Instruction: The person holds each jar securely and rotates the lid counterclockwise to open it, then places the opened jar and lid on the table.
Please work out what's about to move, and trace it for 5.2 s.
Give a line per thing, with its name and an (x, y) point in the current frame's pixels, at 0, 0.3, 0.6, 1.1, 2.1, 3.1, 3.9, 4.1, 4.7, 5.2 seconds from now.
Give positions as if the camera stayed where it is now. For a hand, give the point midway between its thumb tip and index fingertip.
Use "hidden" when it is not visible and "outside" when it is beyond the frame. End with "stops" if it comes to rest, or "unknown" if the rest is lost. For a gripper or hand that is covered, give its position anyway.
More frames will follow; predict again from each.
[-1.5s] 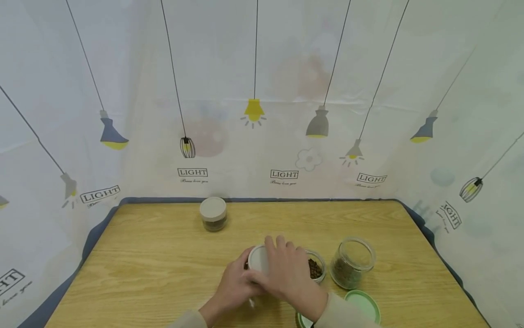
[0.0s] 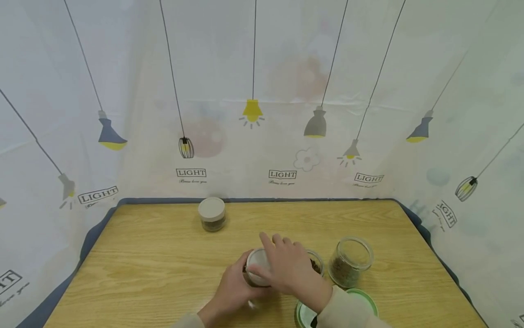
right hand: (256, 248) (253, 254) (253, 261) (252, 266) (251, 257) (246, 267) (252, 255) (251, 260) (252, 263) (252, 255)

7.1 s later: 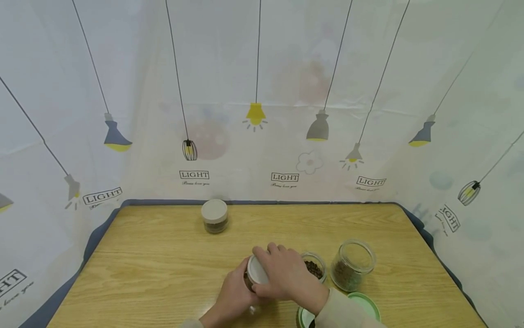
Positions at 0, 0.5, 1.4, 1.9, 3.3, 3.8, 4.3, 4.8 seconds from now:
clear jar of coffee beans: (254, 281) (256, 281) (258, 275) (259, 273) (257, 268) stops
white screw lid: (261, 270) (263, 265) (279, 264) (286, 270) (276, 320) (269, 321) stops
left hand: (266, 269) (269, 269) (267, 267) (266, 265) (262, 260) stops
right hand: (255, 263) (256, 259) (272, 255) (279, 261) (267, 308) (264, 313) (263, 312) (280, 301)

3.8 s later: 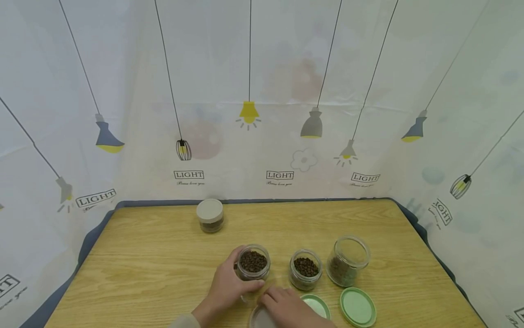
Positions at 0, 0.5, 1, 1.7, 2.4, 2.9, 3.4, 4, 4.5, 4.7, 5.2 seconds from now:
clear jar of coffee beans: (253, 264) (254, 265) (256, 266) (265, 277) stops
left hand: (258, 257) (258, 257) (260, 258) (269, 269) (269, 269) (259, 268) (231, 250) (208, 230) (210, 219) (211, 216) (213, 213)
right hand: (261, 311) (260, 310) (276, 298) (285, 282) (284, 284) (284, 280) (278, 269) (265, 261) (257, 259) (255, 259) (252, 259)

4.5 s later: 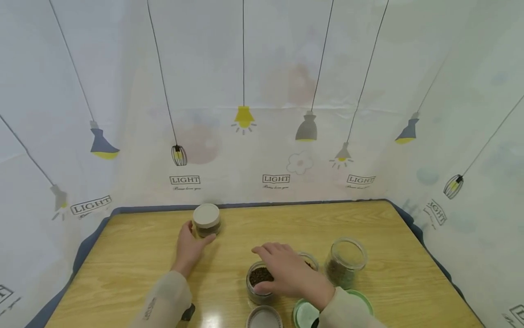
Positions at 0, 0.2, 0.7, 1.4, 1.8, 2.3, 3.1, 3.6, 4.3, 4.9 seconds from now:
clear jar of coffee beans: (207, 228) (206, 227) (207, 225) (207, 226) (211, 226) (217, 238) (219, 264) (218, 272) (213, 275) (212, 276)
white screw lid: (206, 214) (206, 214) (206, 214) (206, 215) (210, 215) (216, 227) (218, 254) (217, 260) (215, 264) (215, 266)
left hand: (207, 224) (208, 220) (210, 218) (212, 218) (215, 218) (222, 228) (225, 253) (225, 258) (223, 263) (225, 267)
right hand: (254, 263) (252, 263) (249, 263) (250, 264) (252, 263) (253, 262) (244, 260) (229, 255) (212, 257) (213, 260)

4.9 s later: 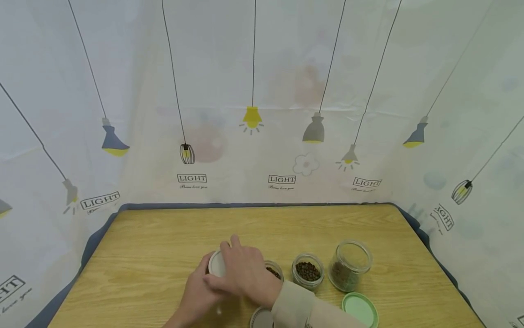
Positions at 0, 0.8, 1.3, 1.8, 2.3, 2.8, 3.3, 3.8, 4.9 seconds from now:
right hand: (219, 258) (218, 268) (216, 259) (218, 260) (216, 266) (215, 254) (220, 262) (220, 271) (221, 266)

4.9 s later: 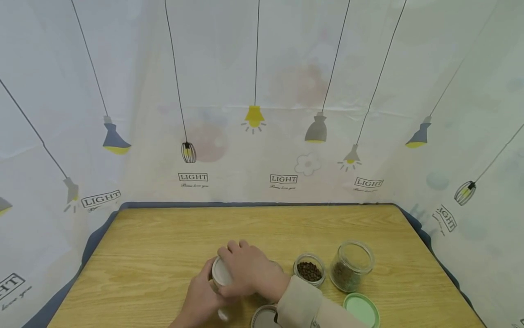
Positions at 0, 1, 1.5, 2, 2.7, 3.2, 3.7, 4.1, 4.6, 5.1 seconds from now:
clear jar of coffee beans: (219, 281) (220, 278) (220, 282) (220, 280) (219, 281) (219, 283) (219, 282) (219, 280) (220, 278) (217, 270)
white screw lid: (225, 271) (225, 268) (225, 272) (226, 270) (226, 271) (225, 272) (225, 270) (223, 266) (229, 265) (237, 273)

